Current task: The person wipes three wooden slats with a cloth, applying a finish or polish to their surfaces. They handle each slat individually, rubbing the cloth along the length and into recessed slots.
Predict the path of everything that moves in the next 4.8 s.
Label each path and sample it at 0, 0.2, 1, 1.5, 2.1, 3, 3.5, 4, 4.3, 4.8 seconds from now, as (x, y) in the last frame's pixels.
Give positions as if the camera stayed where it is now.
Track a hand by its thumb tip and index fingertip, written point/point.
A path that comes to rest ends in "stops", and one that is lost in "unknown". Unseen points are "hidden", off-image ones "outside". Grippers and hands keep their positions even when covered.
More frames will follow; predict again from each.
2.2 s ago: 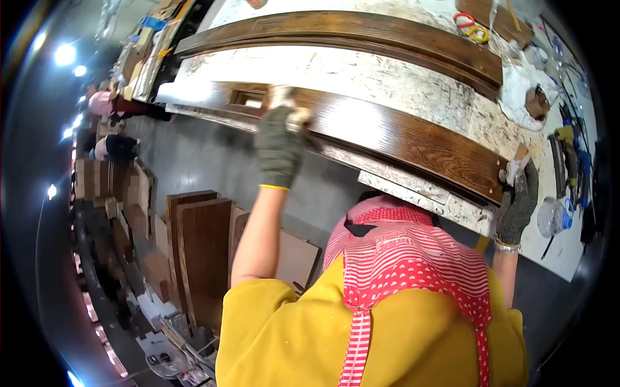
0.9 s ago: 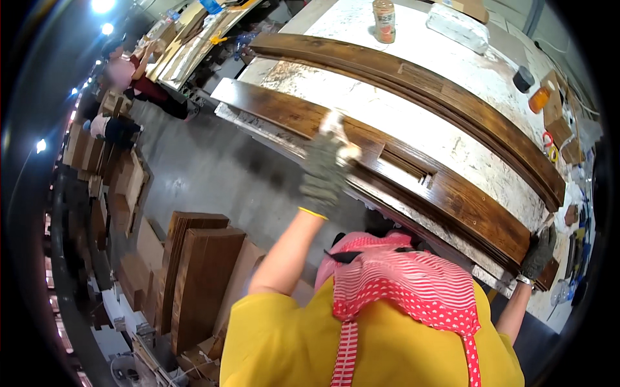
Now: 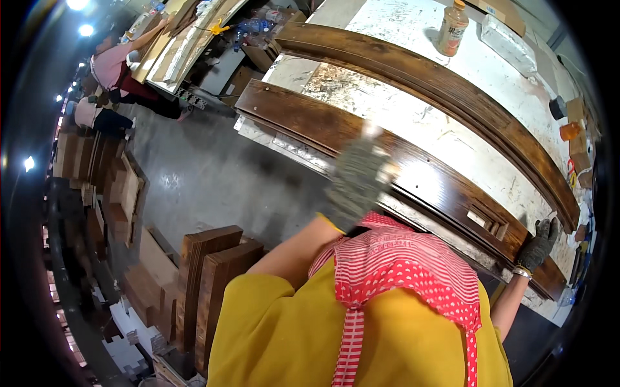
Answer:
stained white cloth: (379, 147) (278, 107) (246, 90) (215, 95) (271, 80) (241, 79) (307, 94) (281, 77) (446, 166) (373, 127)
left hand: (381, 164)/(377, 154) (315, 126)/(306, 121) (261, 105)/(252, 100) (238, 110)/(235, 102) (262, 82)/(257, 75) (250, 88)/(242, 79) (316, 102)/(312, 91) (302, 89)/(295, 80) (446, 177)/(452, 164) (386, 133)/(374, 116)
right hand: (546, 223)/(551, 218) (546, 224)/(553, 220) (544, 227)/(550, 222) (543, 227)/(549, 221) (541, 225)/(548, 221) (538, 228)/(546, 219) (538, 226)/(545, 218) (539, 221)/(546, 215) (539, 218)/(545, 210) (556, 257)/(560, 249)

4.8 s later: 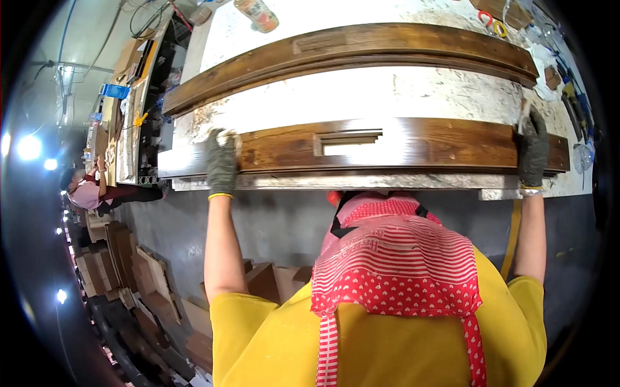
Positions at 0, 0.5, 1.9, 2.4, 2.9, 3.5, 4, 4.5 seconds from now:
stained white cloth: (225, 138) (242, 150) (551, 179) (558, 178) (532, 74) (299, 160) hidden hidden
small white putty scraper: (524, 112) (550, 127) (569, 133) (553, 233) (547, 227) (543, 139) (530, 112) (524, 104)
dark wooden slat with slot: (354, 143) (354, 143) (354, 143) (354, 143) (354, 143) (354, 143) (360, 129) hidden
left hand: (235, 135)/(223, 129) (249, 144)/(238, 138) (532, 189)/(548, 192) (560, 184)/(566, 169) (540, 59)/(536, 46) (325, 135)/(322, 128) (316, 129)/(311, 120) (329, 93)/(327, 94)
right hand: (527, 121)/(529, 108) (551, 132)/(553, 121) (571, 141)/(570, 133) (548, 227)/(552, 229) (543, 230)/(546, 226) (554, 155)/(547, 132) (542, 117)/(533, 94) (537, 114)/(527, 97)

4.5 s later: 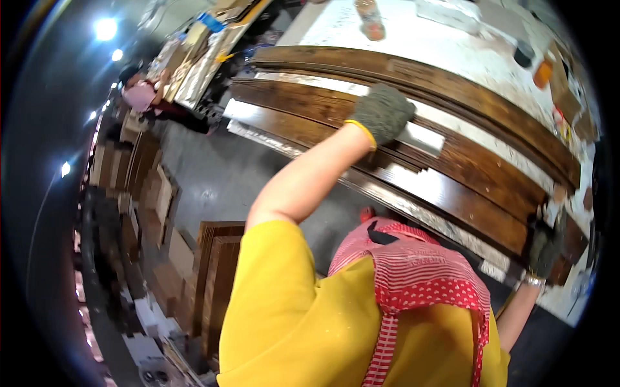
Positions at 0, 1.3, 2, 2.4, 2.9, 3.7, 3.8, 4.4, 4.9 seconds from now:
stained white cloth: hidden hidden (368, 148) (359, 128) (357, 112) (368, 113) (366, 110) (335, 131) (334, 161)
small white putty scraper: (554, 205) (547, 180) (542, 208) (552, 211) (538, 211) (515, 213) (510, 206) (520, 204) (535, 187)
dark wooden slat with slot: (436, 143) (442, 168) (429, 166) (430, 147) (419, 120) (425, 117) (422, 115) (426, 141) (397, 158)
left hand: (402, 115)/(400, 115) (416, 140)/(416, 138) (404, 149)/(404, 139) (396, 123)/(400, 117) (388, 98)/(389, 92) (394, 98)/(397, 90) (393, 94)/(395, 87) (365, 108)/(359, 98) (350, 147)/(351, 139)
right hand: (561, 219)/(560, 200) (551, 197)/(553, 178) (547, 221)/(548, 204) (556, 223)/(559, 206) (542, 216)/(541, 202) (517, 218)/(517, 202) (509, 217)/(513, 201) (519, 213)/(527, 184) (533, 200)/(536, 184)

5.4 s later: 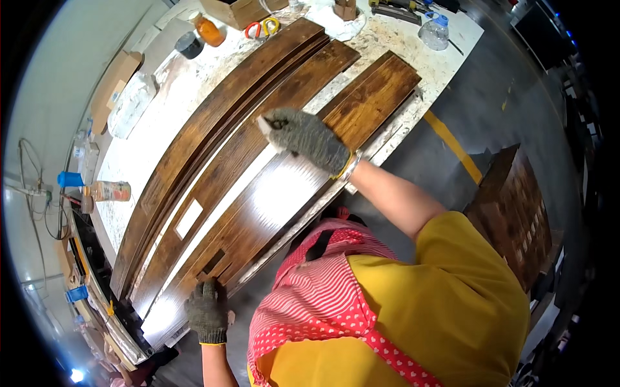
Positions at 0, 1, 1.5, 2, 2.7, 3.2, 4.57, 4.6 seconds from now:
stained white cloth: (230, 317) (225, 281) (293, 237) (297, 235) (295, 236) (296, 233) (284, 235) (278, 240)
small white putty scraper: (267, 131) (430, 36) (403, 61) (413, 61) (436, 83) (416, 101) (425, 91) (422, 93)
dark wooden slat with slot: (225, 247) (231, 224) (290, 188) stops
left hand: (220, 289)/(210, 278) (240, 252)/(201, 209) (309, 210)/(276, 164) (317, 205)/(281, 158) (308, 210)/(275, 159) (312, 208)/(276, 161) (304, 200)/(271, 155) (295, 204)/(263, 158)
right hand: (273, 133)/(271, 125) (427, 51)/(432, 37) (408, 62)/(399, 60) (419, 66)/(409, 58) (441, 92)/(431, 77) (419, 115)/(417, 98) (426, 96)/(427, 81) (422, 99)/(423, 84)

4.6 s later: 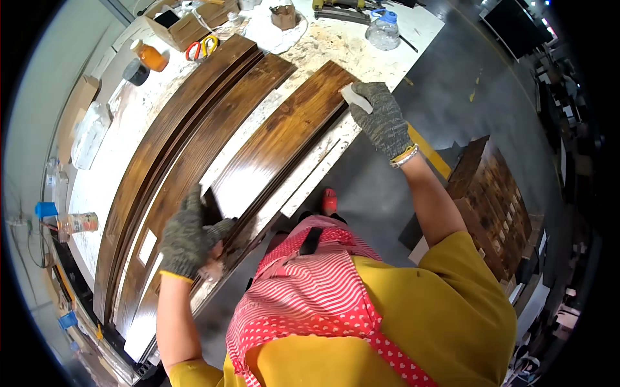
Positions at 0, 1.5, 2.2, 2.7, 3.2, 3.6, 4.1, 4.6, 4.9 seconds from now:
stained white cloth: (212, 264) (227, 62) (261, 49) (261, 55) (263, 55) (270, 61) (273, 58) (278, 56) (279, 49)
small white putty scraper: (356, 98) (347, 51) (297, 22) (292, 16) (291, 20) (292, 25) (292, 24) (292, 23) (320, 25)
thin metal putty spatula: hidden hidden (259, 21) (264, 22) (264, 24) (272, 29) (266, 27) (268, 28) hidden
left hand: (225, 229)/(192, 186) (245, 23)/(235, 30) (247, 27)/(246, 29) (257, 40)/(262, 39) (258, 39)/(260, 38) (258, 41)/(261, 41) (264, 42)/(266, 40) (258, 42)/(262, 33) (259, 33)/(265, 23)
right hand: (356, 104)/(356, 87) (360, 50)/(346, 46) (307, 19)/(302, 21) (296, 9)/(291, 7) (298, 12)/(290, 13) (298, 18)/(292, 18) (296, 17)/(291, 15) (298, 16)/(293, 15) (328, 22)/(320, 26)

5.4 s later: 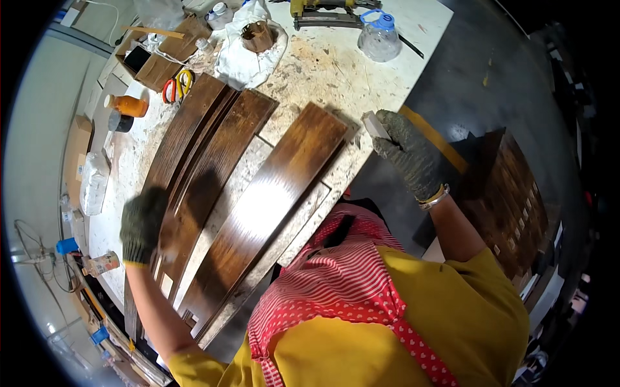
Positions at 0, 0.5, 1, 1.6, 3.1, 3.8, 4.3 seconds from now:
stained white cloth: (202, 235) (188, 343) (191, 348) (191, 345) (178, 355) (171, 367) (172, 363)
small white putty scraper: (374, 126) (358, 129) (302, 199) (304, 197) (230, 288) (202, 326) (197, 333)
left hand: (162, 200)/(162, 194) (180, 324)/(171, 314) (180, 329)/(169, 319) (179, 328)/(168, 316) (166, 340)/(165, 335) (166, 353)/(158, 343) (165, 352)/(159, 344)
right hand: (375, 142)/(379, 117) (355, 141)/(362, 118) (303, 212)/(303, 190) (306, 213)/(300, 192) (232, 294)/(225, 284) (210, 332)/(203, 325) (203, 338)/(197, 333)

